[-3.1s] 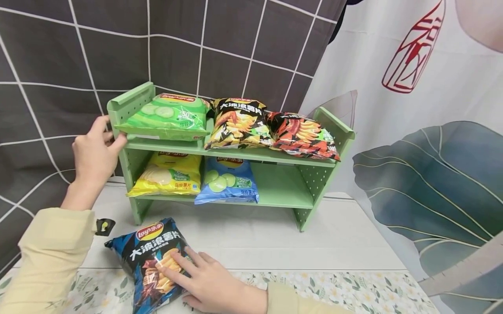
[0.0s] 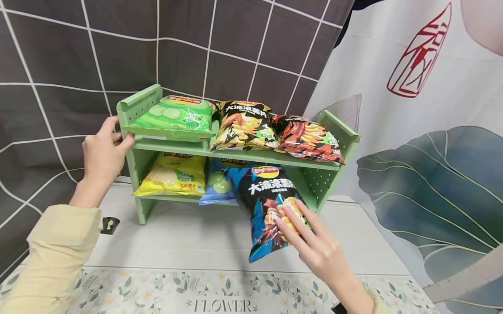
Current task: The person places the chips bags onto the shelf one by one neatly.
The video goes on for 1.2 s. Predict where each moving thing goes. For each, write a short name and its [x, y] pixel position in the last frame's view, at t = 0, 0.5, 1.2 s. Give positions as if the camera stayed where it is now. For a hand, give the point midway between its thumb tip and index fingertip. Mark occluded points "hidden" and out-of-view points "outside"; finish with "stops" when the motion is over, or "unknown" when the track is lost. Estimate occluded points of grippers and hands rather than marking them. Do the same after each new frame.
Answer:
black and blue chips bag: [270, 208] [291, 190] [294, 187]
right hand: [289, 224] [310, 203] [310, 197]

